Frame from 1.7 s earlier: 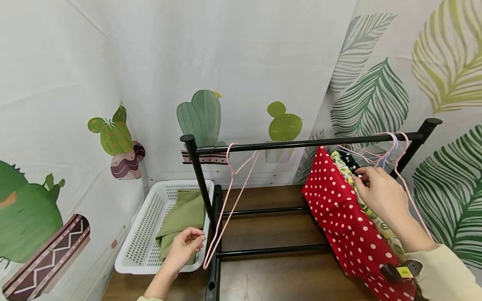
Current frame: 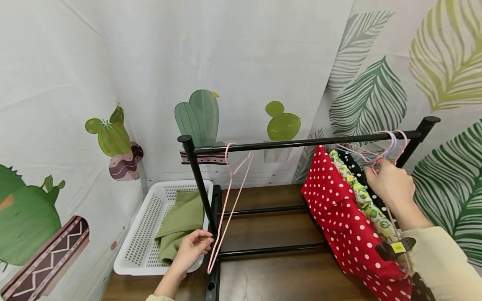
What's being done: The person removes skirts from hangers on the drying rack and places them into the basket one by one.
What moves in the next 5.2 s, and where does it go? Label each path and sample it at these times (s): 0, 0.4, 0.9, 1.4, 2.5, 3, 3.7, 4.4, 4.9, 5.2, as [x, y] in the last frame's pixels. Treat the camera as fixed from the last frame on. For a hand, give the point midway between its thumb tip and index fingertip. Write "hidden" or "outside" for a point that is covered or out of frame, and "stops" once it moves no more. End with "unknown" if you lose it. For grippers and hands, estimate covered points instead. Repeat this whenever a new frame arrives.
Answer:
red polka-dot skirt: [345, 224] [344, 223] [344, 222] [343, 222] [344, 225] [341, 227] [337, 228] [331, 225] [326, 225] [323, 225]
pink wire hanger: [374, 162] [371, 161] [366, 160] [361, 159] [352, 156] [347, 158] [338, 160] [328, 162] [323, 162] [317, 162]
left hand: [213, 239] [217, 242] [224, 246] [235, 248] [252, 251] [253, 251] [260, 251] [270, 241] [276, 237] [278, 236]
right hand: [375, 167] [374, 167] [368, 165] [365, 161] [357, 159] [353, 161] [343, 163] [333, 162] [328, 162] [323, 163]

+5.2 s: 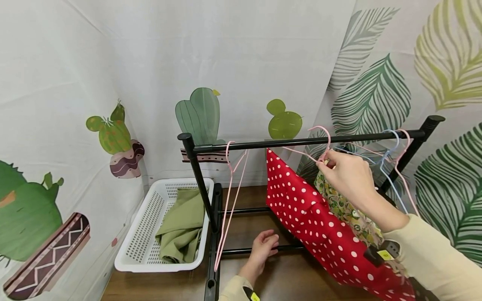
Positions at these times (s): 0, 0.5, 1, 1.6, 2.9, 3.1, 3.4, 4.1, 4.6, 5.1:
red polka-dot skirt: [322, 226] [317, 226] [313, 227] [306, 229] [295, 237] [292, 237] [288, 236] [286, 237] stops
pink wire hanger: [318, 162] [311, 165] [310, 165] [311, 164] [307, 168] [307, 168] [306, 169] [310, 169] stops
left hand: [278, 235] [285, 237] [284, 234] [279, 234] [265, 236] [261, 237] [255, 237] [246, 238] [243, 240] [238, 243]
right hand: [324, 163] [317, 167] [315, 166] [314, 164] [311, 167] [311, 168] [310, 169] [314, 169] stops

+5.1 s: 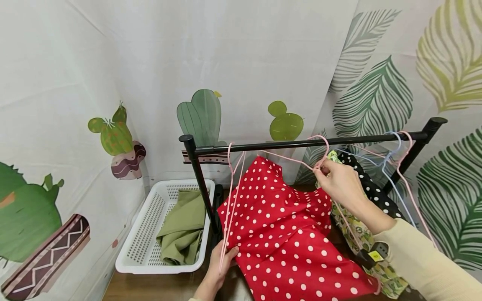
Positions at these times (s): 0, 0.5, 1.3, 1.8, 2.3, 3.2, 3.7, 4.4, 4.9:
red polka-dot skirt: [285, 236] [285, 237] [288, 237] [284, 234] [283, 234] [256, 257] [254, 257] [239, 260] [212, 253]
pink wire hanger: [315, 171] [316, 171] [321, 171] [318, 171] [318, 172] [315, 176] [307, 175] [297, 175] [292, 175]
left hand: [239, 245] [234, 247] [231, 251] [220, 249] [214, 247] [201, 240] [203, 249] [190, 239] [176, 217]
right hand: [319, 170] [320, 171] [324, 170] [323, 170] [322, 172] [322, 170] [314, 168] [302, 165] [296, 165]

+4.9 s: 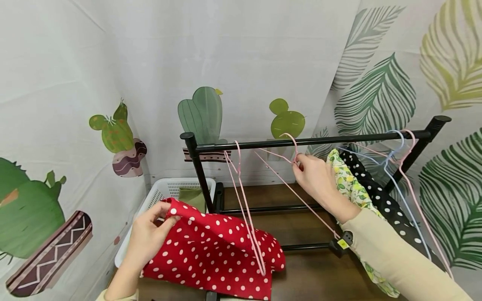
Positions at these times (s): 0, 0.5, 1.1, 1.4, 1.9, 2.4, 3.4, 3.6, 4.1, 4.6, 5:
red polka-dot skirt: [212, 251] [192, 244] [164, 226] [155, 219] [138, 209] [131, 209] [160, 213] [166, 218] stops
pink wire hanger: [293, 174] [289, 174] [282, 176] [280, 176] [279, 177] [277, 177] [271, 178] [269, 178] [267, 180] [265, 180] [262, 181]
left hand: [176, 214] [161, 193] [137, 166] [121, 156] [79, 148] [87, 160] [135, 190] [148, 199] [165, 220] [169, 228] [173, 232]
right hand: [297, 163] [292, 163] [284, 165] [282, 166] [281, 166] [279, 167] [273, 168] [271, 168] [269, 170] [267, 170] [264, 171]

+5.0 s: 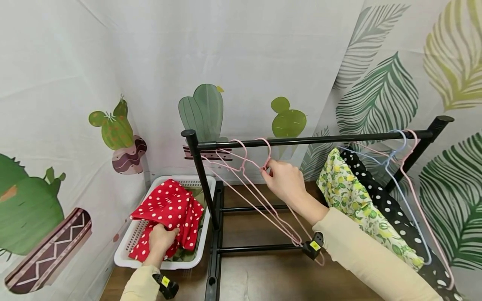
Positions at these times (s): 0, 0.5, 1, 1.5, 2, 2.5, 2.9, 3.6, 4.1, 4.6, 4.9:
left hand: [172, 230] [178, 234] [174, 237] [182, 233] [188, 235] [195, 234] [202, 233] [212, 231] [215, 234] [219, 239] [223, 241]
right hand: [265, 170] [266, 172] [273, 175] [281, 181] [295, 183] [310, 186] [325, 184] [352, 176] [377, 169] [389, 168] [390, 166]

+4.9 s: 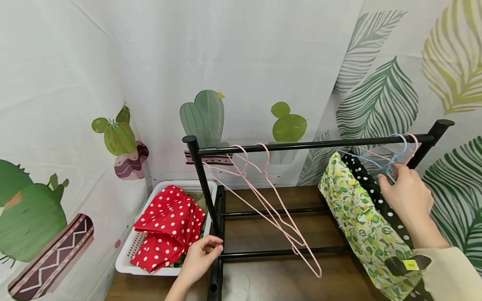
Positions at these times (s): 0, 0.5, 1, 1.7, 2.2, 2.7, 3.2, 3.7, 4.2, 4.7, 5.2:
green lemon-print skirt: [366, 227] [366, 227] [366, 227] [363, 228] [359, 226] [354, 227] [347, 229] [341, 230] [336, 226] [333, 227] [330, 226]
light blue wire hanger: [388, 168] [387, 169] [386, 168] [378, 167] [369, 164] [362, 165] [350, 169] [342, 170] [338, 168] [334, 167] [330, 169]
left hand: [224, 246] [228, 247] [229, 249] [230, 250] [230, 251] [233, 252] [239, 251] [243, 248] [246, 248] [248, 249] [252, 249]
right hand: [391, 170] [389, 174] [389, 173] [384, 173] [379, 170] [371, 171] [359, 176] [352, 176] [349, 174] [345, 173] [340, 176]

